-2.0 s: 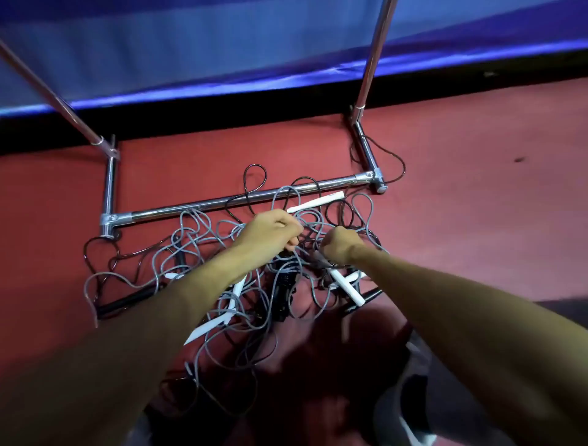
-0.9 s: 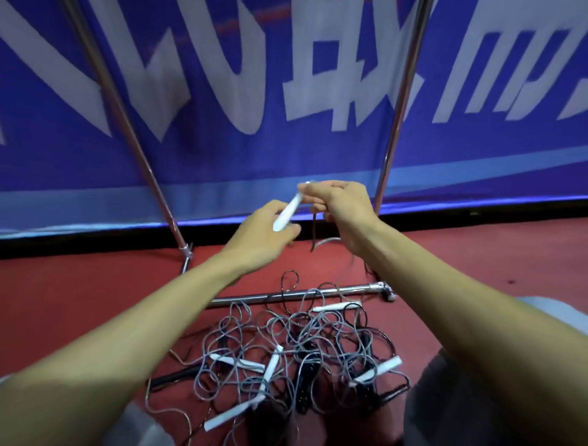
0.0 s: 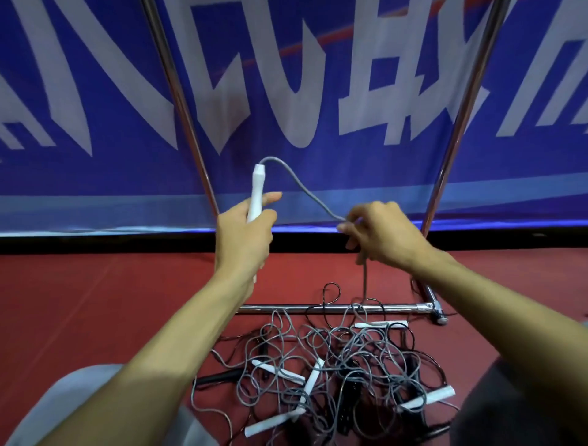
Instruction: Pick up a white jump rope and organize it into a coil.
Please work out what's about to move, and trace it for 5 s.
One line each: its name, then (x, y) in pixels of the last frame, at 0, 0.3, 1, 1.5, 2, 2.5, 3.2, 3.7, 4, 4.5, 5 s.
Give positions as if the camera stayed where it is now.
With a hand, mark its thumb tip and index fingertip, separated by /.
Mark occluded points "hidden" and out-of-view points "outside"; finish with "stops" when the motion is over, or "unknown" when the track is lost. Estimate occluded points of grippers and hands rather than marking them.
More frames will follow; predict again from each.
white-handled jump rope with gray cord: (289, 193) (320, 214) (292, 221) (254, 214) (347, 248) (301, 231) (271, 221) (287, 236) (323, 246) (322, 238) (303, 232)
left hand: (269, 213)/(282, 196) (315, 234)/(329, 224) (290, 195)/(299, 203) (228, 185)/(240, 188) (366, 261)/(376, 264) (317, 210)/(323, 213) (263, 177)/(268, 171) (290, 208)/(295, 208) (330, 232)/(333, 239) (333, 230)/(341, 242) (308, 208)/(316, 206)
right hand: (339, 225)/(348, 235) (368, 176)/(363, 190) (337, 214)/(325, 241) (336, 233)/(330, 242) (395, 180)/(386, 184) (352, 243)/(336, 233) (281, 320)/(277, 294) (332, 232)/(344, 245) (356, 204)/(362, 222) (390, 177)/(394, 197) (351, 239)/(338, 221)

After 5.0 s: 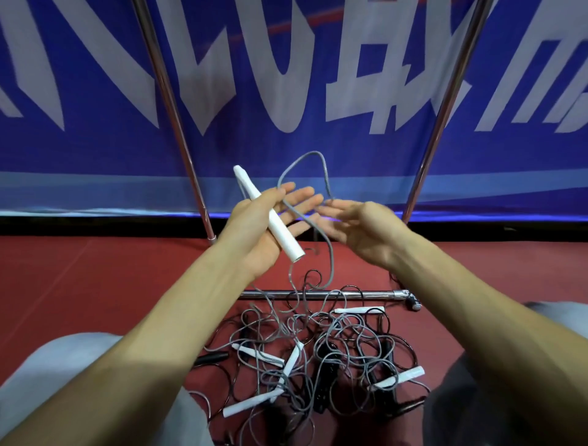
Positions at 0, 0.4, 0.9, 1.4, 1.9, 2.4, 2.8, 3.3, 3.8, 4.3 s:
white-handled jump rope with gray cord: (285, 213) (273, 201) (314, 221) (307, 219) (264, 206) (321, 233) (293, 233) (262, 211) (286, 223) (330, 251)
left hand: (291, 189)/(298, 187) (259, 160)/(263, 159) (326, 227)/(338, 218) (317, 201)/(321, 200) (263, 168)/(269, 169) (330, 242)/(335, 251) (300, 230)/(302, 242) (258, 167)/(264, 173) (292, 191)/(303, 200) (350, 248)/(356, 254)
right hand: (333, 222)/(320, 205) (307, 246)/(297, 251) (368, 179)/(362, 176) (358, 193)/(345, 192) (294, 247)/(297, 248) (363, 178)/(365, 189) (395, 184)/(392, 191) (309, 207)/(290, 237) (337, 195)/(337, 197) (380, 185)/(376, 180)

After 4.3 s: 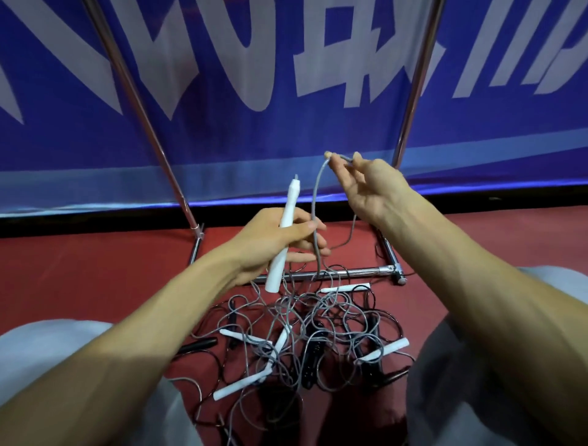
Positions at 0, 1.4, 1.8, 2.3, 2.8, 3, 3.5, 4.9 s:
white-handled jump rope with gray cord: (299, 228) (308, 230) (316, 229) (297, 218) (269, 197) (257, 191) (292, 207) (289, 199)
left hand: (315, 223)/(323, 230) (325, 228)/(333, 207) (340, 228)/(345, 216) (313, 206)/(313, 195) (278, 166)/(278, 165) (256, 149)/(258, 151) (284, 233)/(310, 201) (291, 218)/(274, 220)
right hand: (347, 156)/(344, 152) (337, 150)/(333, 145) (330, 150)/(320, 149) (320, 155)/(315, 150) (318, 221)/(295, 208) (283, 239)/(279, 249) (331, 147)/(322, 152) (290, 167)/(315, 187)

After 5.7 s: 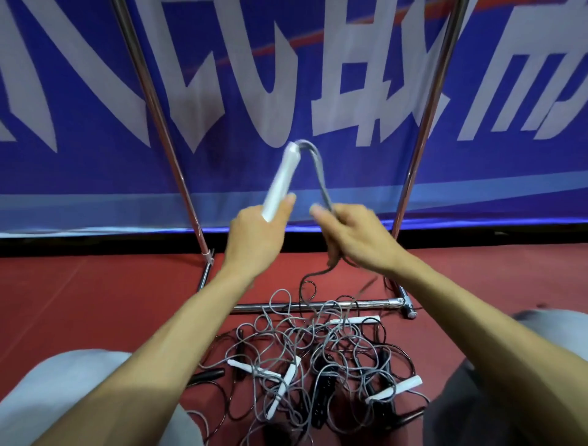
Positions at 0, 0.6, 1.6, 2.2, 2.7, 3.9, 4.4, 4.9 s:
white-handled jump rope with gray cord: (289, 189) (247, 189) (337, 237) (288, 208) (305, 240) (273, 193) (293, 246) (326, 250)
left hand: (296, 195)/(277, 233) (252, 172)/(260, 212) (308, 237)/(317, 242) (312, 237)/(288, 224) (298, 259)/(274, 251) (271, 219)/(269, 189) (278, 259)/(281, 245) (331, 271)/(310, 271)
right hand: (311, 205)/(329, 236) (299, 269)/(332, 283) (345, 200)/(343, 203) (317, 260)/(331, 268) (321, 229)/(317, 230) (307, 267)/(320, 280) (309, 238)/(305, 237) (322, 206)/(345, 224)

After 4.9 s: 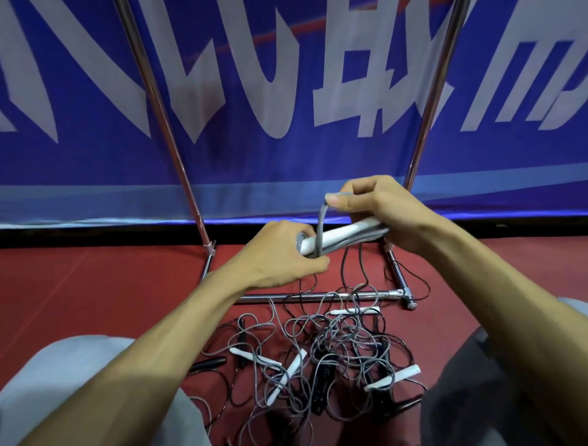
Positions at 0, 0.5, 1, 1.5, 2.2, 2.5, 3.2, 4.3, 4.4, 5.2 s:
white-handled jump rope with gray cord: (326, 239) (294, 195) (286, 228) (325, 254) (282, 184) (281, 205) (336, 276) (299, 236) (299, 246) (318, 260)
left hand: (331, 260)/(310, 260) (297, 225)/(293, 184) (285, 243)/(274, 227) (325, 273)/(304, 253) (275, 204)/(282, 176) (274, 227)/(269, 207) (333, 294)/(305, 276) (286, 252)/(287, 232) (290, 264)/(298, 247) (313, 271)/(307, 267)
right hand: (322, 195)/(345, 213) (311, 224)/(319, 246) (313, 238)/(308, 241) (316, 215)/(334, 218) (297, 223)/(304, 242) (313, 248)/(324, 252) (317, 204)/(335, 212) (321, 260)/(316, 259) (317, 254)/(310, 253) (335, 234)/(322, 229)

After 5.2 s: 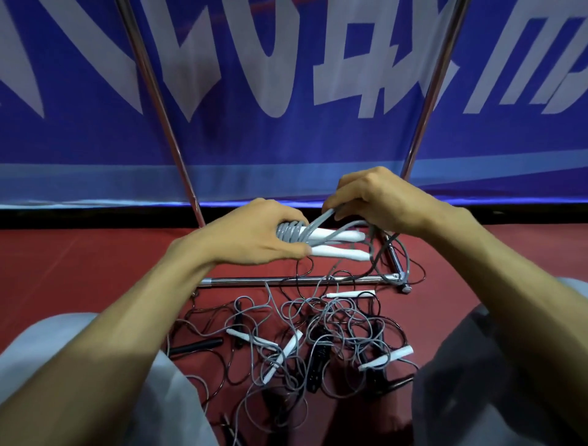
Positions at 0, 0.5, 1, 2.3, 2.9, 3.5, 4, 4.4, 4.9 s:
white-handled jump rope with gray cord: (317, 239) (287, 182) (289, 212) (278, 173) (295, 217) (319, 227) (288, 187) (268, 180) (286, 215)
left hand: (312, 250)/(306, 246) (289, 183)/(293, 170) (279, 223)/(281, 196) (272, 174)/(282, 143) (288, 234)/(297, 205) (318, 241)/(311, 226) (289, 177)/(304, 151) (276, 181)/(274, 176) (285, 227)/(288, 202)
right hand: (335, 214)/(321, 209) (317, 240)/(319, 239) (321, 231)/(308, 234) (320, 226)/(320, 226) (313, 236)/(303, 239) (326, 196)/(347, 196) (311, 216)/(316, 204) (324, 230)/(318, 230) (308, 213)/(313, 213)

